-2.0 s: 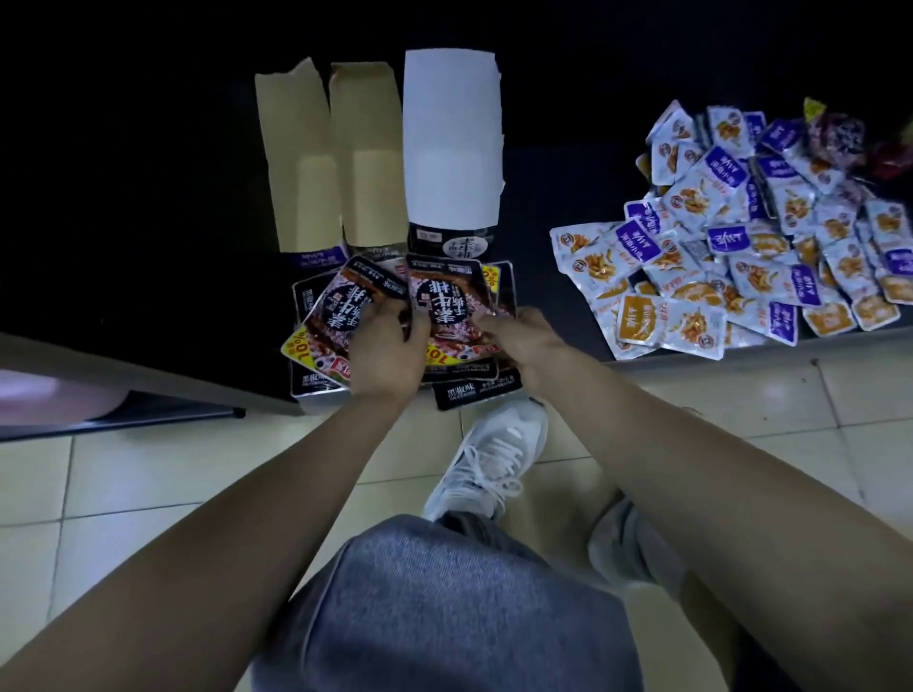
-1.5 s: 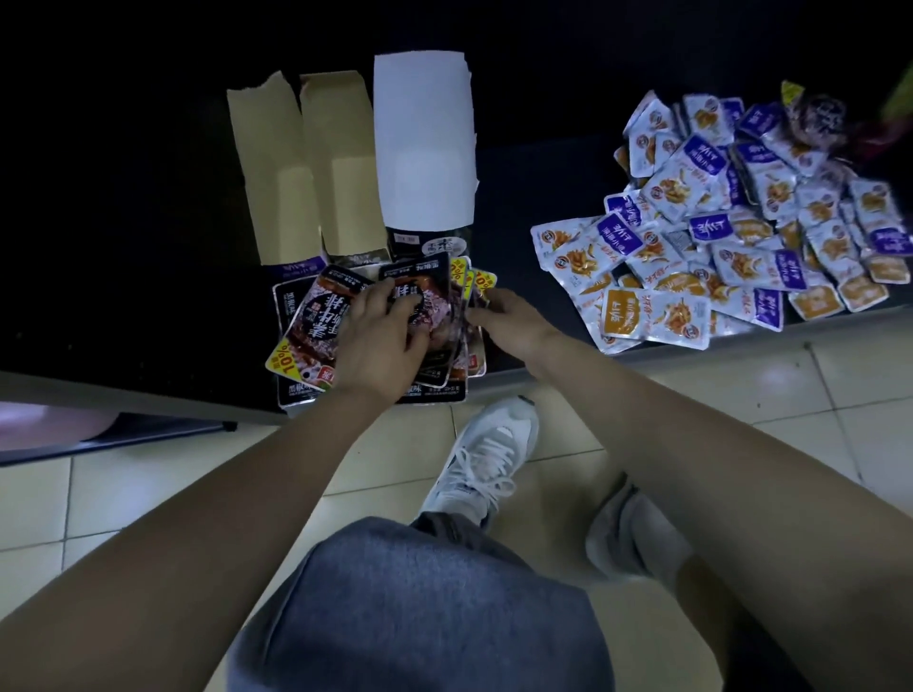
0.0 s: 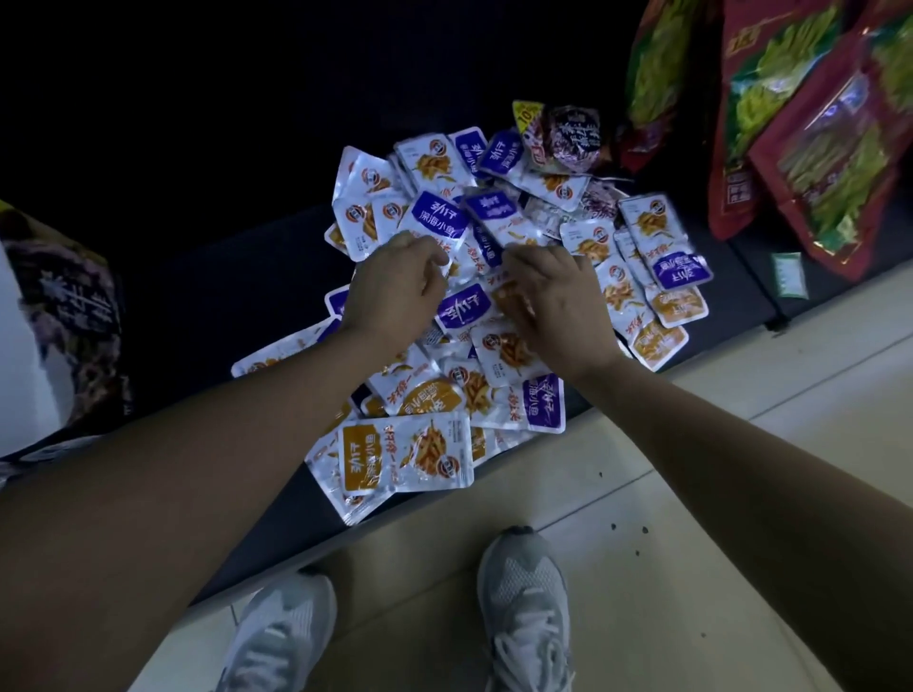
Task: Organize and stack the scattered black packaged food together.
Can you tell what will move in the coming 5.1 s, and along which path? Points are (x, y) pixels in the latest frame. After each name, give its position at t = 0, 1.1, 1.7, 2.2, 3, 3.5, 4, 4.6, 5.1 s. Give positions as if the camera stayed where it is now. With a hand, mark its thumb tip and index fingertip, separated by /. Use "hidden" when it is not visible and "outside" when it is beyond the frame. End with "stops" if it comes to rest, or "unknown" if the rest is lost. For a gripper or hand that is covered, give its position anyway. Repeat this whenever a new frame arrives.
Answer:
black snack packet: hidden (456, 219) (434, 247) (395, 243) (389, 200) hidden hidden hidden hidden
black snack packet: hidden (548, 211) (500, 195) (448, 258) (454, 240) (478, 261) (499, 281) (453, 350) hidden
black snack packet with yellow corner: (559, 137) (559, 137) (559, 137) (559, 137) (564, 135) (479, 214) (484, 225) (432, 287) (336, 380)
black snack packet: (599, 200) (599, 200) (599, 200) (599, 200) (599, 200) (599, 200) (592, 187) (487, 176) (335, 348)
left hand: (434, 265)/(436, 259) (406, 211)/(396, 227) (401, 235)/(376, 238) (433, 247)/(397, 234) (413, 218)/(405, 222) (451, 194)/(398, 207) (441, 210)/(415, 205) (382, 279)/(378, 279) (338, 343)/(327, 358)
right hand: (508, 286)/(507, 256) (533, 269)/(538, 256) (522, 253)/(513, 226) (484, 298)/(473, 281) (523, 216)/(541, 168) (491, 251)/(467, 259) (569, 230)/(572, 218) (535, 189)/(500, 172) (390, 426)/(364, 408)

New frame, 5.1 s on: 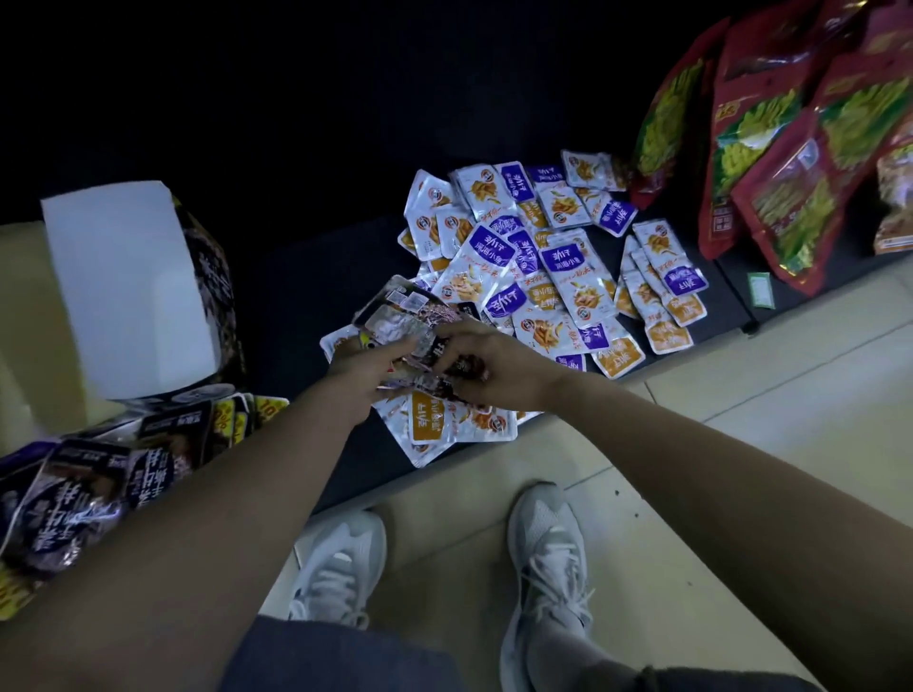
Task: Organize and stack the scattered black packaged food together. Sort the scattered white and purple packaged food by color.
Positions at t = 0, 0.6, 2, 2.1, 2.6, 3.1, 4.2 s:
black snack packet with yellow corner: (417, 350) (257, 462) hidden hidden hidden hidden hidden
black snack packet: (417, 325) (299, 419) (58, 496) stops
white and orange snack packet: (459, 419) (459, 419) (459, 419) (459, 419) (459, 419) (456, 378) (409, 411)
white and purple snack packet: hidden (346, 374) (346, 374) (346, 374) (405, 341) (404, 353) (342, 340)
left hand: (422, 321)/(398, 337) (275, 421)/(276, 417) (229, 429)/(237, 387) (280, 408)/(292, 376) (423, 388)/(404, 334) (407, 389)/(373, 345) (325, 321)/(308, 324)
right hand: (460, 386)/(438, 372) (301, 414)/(357, 375) (349, 378)/(343, 366) (396, 362)/(394, 349) (485, 404)/(479, 330) (474, 380)/(492, 330) (453, 365)/(412, 315)

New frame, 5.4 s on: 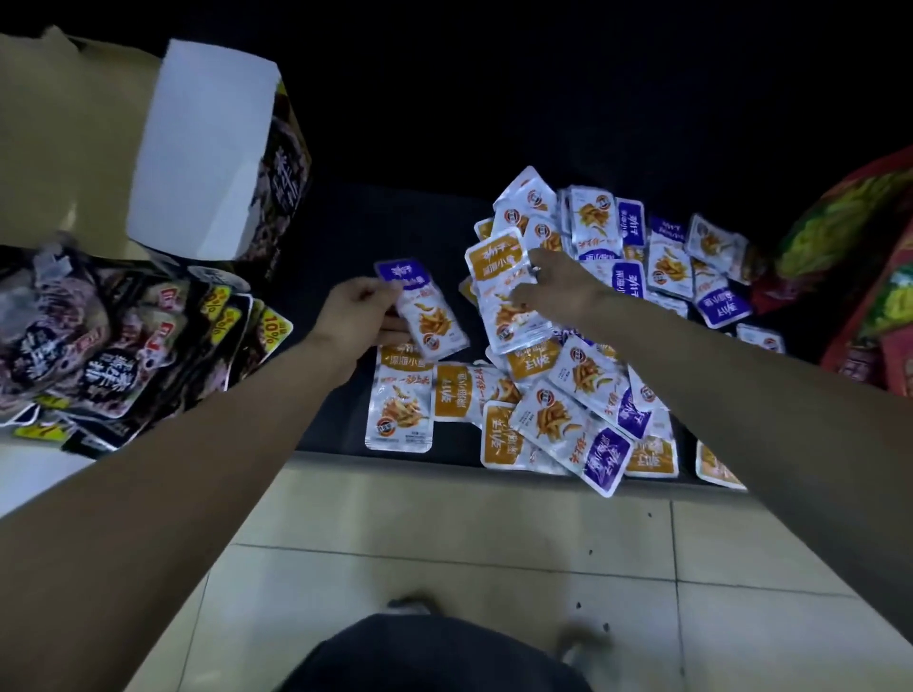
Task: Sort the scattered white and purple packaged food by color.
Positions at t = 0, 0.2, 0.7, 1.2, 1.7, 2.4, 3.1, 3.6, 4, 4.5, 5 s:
white and orange snack packet: (401, 399) (401, 399) (400, 399) (460, 383) (442, 370) (418, 371) (438, 363) (426, 392) (405, 363) (378, 323) (349, 282)
white and purple snack packet: (422, 307) (435, 306) (451, 295) (451, 295) (451, 295) (456, 289) (461, 294) (461, 294) (507, 329) stops
white and orange snack packet: (397, 342) (404, 350) (400, 361) (464, 367) (446, 365) hidden hidden hidden hidden hidden hidden
white and orange snack packet: (506, 290) (506, 304) (461, 385) (558, 333) (548, 292) (397, 337) (396, 336) (381, 314) (358, 285) (386, 242) (350, 206)
white and orange packet with barcode: hidden hidden hidden hidden hidden hidden (493, 297) (413, 342) (382, 316) (388, 271) (346, 242)
left hand: (398, 288)/(403, 295) (409, 314)/(402, 291) (402, 362)/(362, 330) (462, 378)/(436, 337) (438, 352)/(442, 356) (398, 328)/(385, 324) (400, 328)/(377, 315) (421, 330)/(383, 320) (389, 309)/(354, 290) (418, 320)/(421, 281) (489, 323)/(492, 289)
right hand: (508, 291)/(518, 274) (509, 303)/(518, 269) (460, 395)/(465, 344) (547, 346)/(569, 288) (526, 299)/(537, 268) (477, 359)/(461, 304) (507, 301)/(511, 311) (456, 361)/(439, 354) (504, 327)/(504, 327) (467, 340)/(463, 284) (536, 324)/(533, 269)

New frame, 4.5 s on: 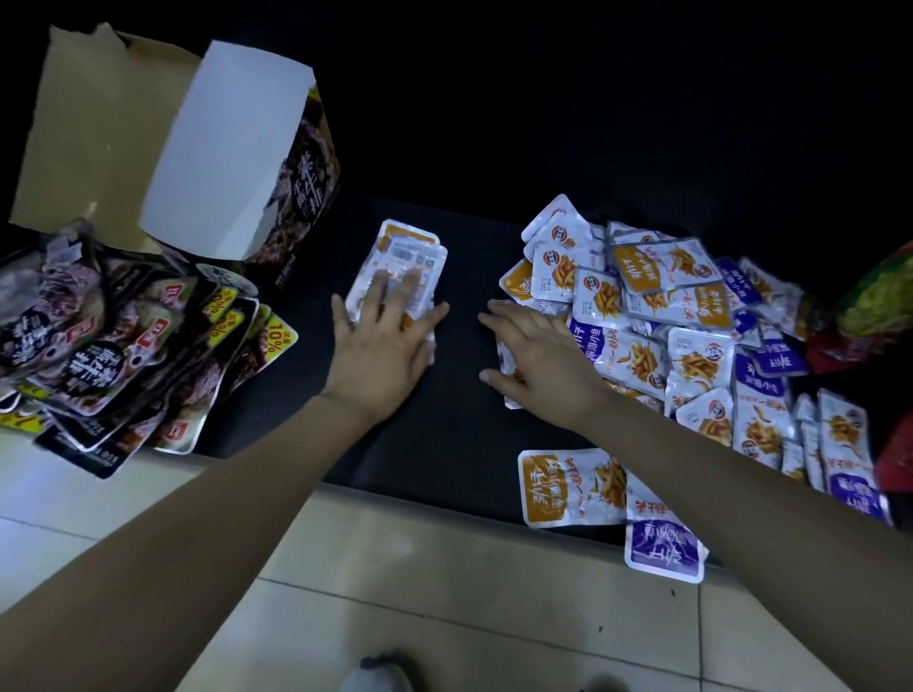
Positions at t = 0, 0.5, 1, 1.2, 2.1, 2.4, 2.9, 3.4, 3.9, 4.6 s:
white and orange snack packet: (388, 343) (364, 297) stops
white and purple snack packet: (511, 364) (511, 364) (537, 369) (535, 377) (535, 377) (535, 377) (510, 397) (488, 415) (493, 424) (482, 387)
white and orange snack packet: (402, 254) (367, 208) stops
white and orange packet with barcode: (402, 285) (363, 248) stops
white and purple snack packet: (663, 528) (663, 528) (663, 528) (663, 528) (608, 462) (553, 396) (496, 367) (425, 368) (422, 377) (419, 346)
white and purple snack packet: (616, 354) (616, 354) (618, 374) (601, 376) (601, 376) (601, 376) (486, 299) (464, 312) (476, 330) (499, 329)
white and orange snack packet: (573, 488) (573, 488) (573, 488) (573, 488) (573, 488) (573, 488) (549, 439) (567, 422) (610, 431) (610, 431)
left hand: (430, 341)/(438, 301) (506, 352)/(514, 316) (523, 404)/(533, 357) (555, 442)/(560, 377) (526, 415)/(526, 374) (506, 385)/(508, 347) (488, 353)/(485, 312) (480, 384)/(489, 339) (510, 429)/(509, 355) (495, 378)/(475, 316)
right hand: (481, 368)/(482, 308) (558, 358)/(560, 299) (608, 405)/(605, 336) (590, 415)/(597, 340) (607, 467)/(595, 407) (550, 394)/(567, 356) (546, 432)/(558, 357) (567, 413)/(551, 369) (541, 405)/(539, 333) (565, 346)/(552, 306)

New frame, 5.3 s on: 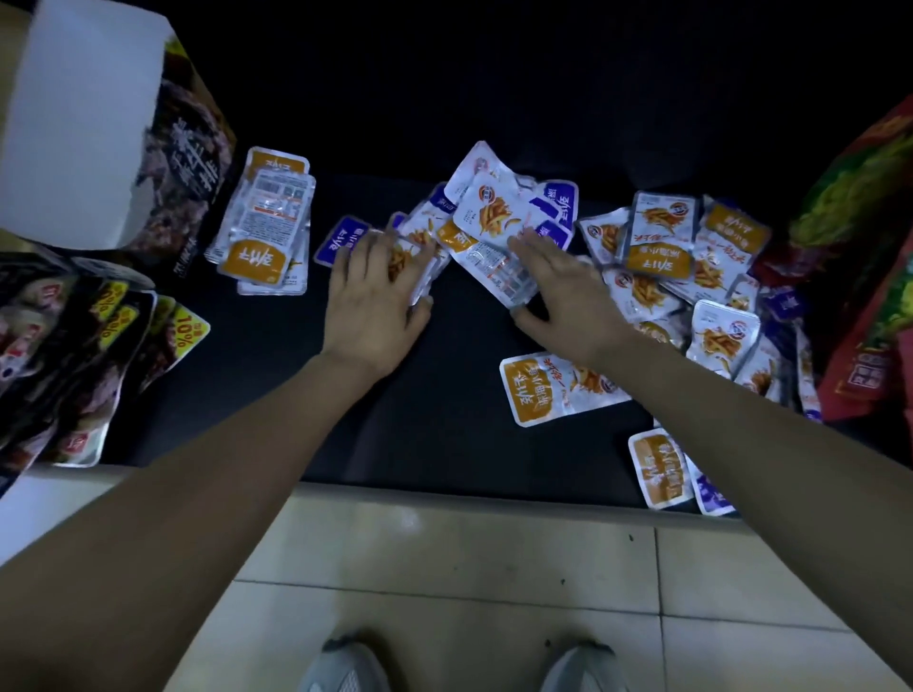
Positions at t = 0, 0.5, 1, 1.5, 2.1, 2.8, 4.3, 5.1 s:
white and purple snack packet: (421, 271) (388, 279) (356, 286) (356, 286) (356, 286) (416, 315) (408, 288) (408, 288)
white and purple snack packet: (371, 251) (353, 247) (353, 247) (353, 247) (362, 245) (432, 276) (402, 248) (402, 248)
white and orange snack packet: (562, 385) (562, 385) (562, 385) (562, 385) (562, 385) (562, 385) (568, 362) (512, 338)
white and orange snack packet: (486, 261) (476, 263) (493, 317) (388, 284) (256, 241) (264, 257) stops
white and purple snack packet: (511, 217) (499, 199) (499, 199) (499, 199) (499, 199) (491, 195) (474, 243) (474, 243)
left hand: (424, 295)/(423, 239) (434, 285)/(442, 245) (464, 350)/(467, 309) (292, 306)/(285, 265) (299, 308)/(311, 263) (429, 321)/(419, 252) (565, 368)/(536, 272) (495, 342)/(487, 269)
right hand: (515, 309)/(512, 246) (494, 319)/(490, 266) (516, 334)/(513, 289) (401, 296)/(400, 301) (390, 254)/(381, 228) (488, 253)/(510, 198) (634, 361)/(644, 288) (606, 368)/(604, 315)

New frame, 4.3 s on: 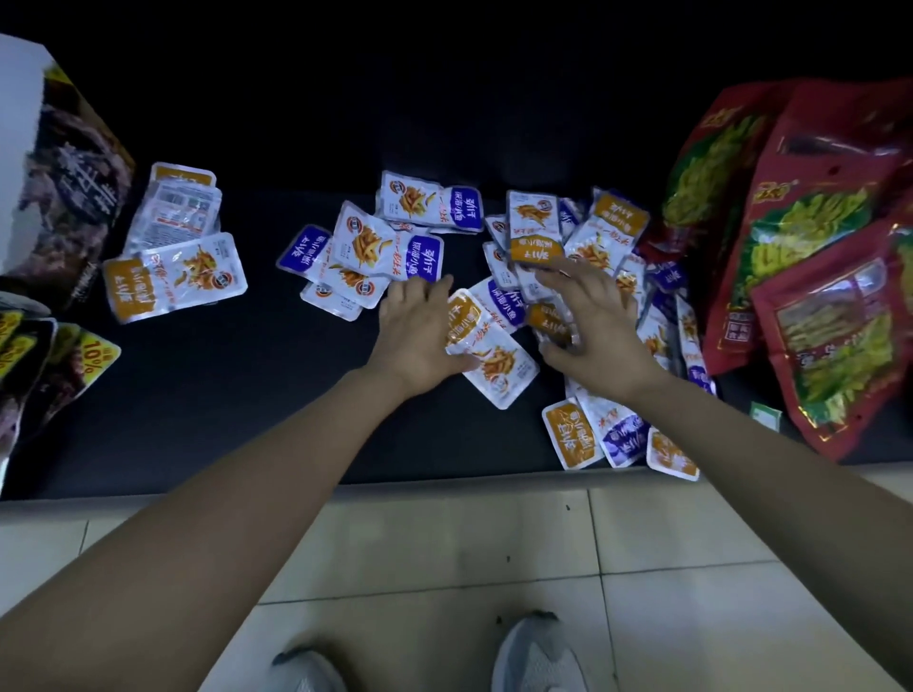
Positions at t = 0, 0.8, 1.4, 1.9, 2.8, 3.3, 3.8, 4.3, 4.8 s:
white and orange snack packet: (485, 350) (428, 331) hidden hidden hidden hidden hidden hidden hidden
white and purple snack packet: (494, 304) (494, 304) (420, 323) (445, 340) stops
white and orange snack packet: hidden (533, 284) (468, 313) (520, 282) (485, 260) (418, 298) (350, 316) (263, 263) (282, 260)
white and orange snack packet: hidden (583, 292) (583, 292) hidden hidden (532, 269) (407, 319) (275, 330) (286, 319)
left hand: (482, 354)/(447, 269) (413, 337)/(398, 269) (403, 342)/(400, 302) (449, 288)/(454, 268) (455, 231)/(451, 234) (380, 267)/(387, 263) (334, 257)/(357, 285) (251, 287)/(275, 302) (123, 293)/(76, 257)
right hand: (542, 342)/(542, 274) (516, 350)/(510, 302) (464, 323)/(473, 300) (520, 299)/(536, 245) (555, 295)/(572, 245) (526, 251)/(548, 245) (402, 286)/(409, 289) (287, 300)/(290, 306) (290, 291)/(304, 293)

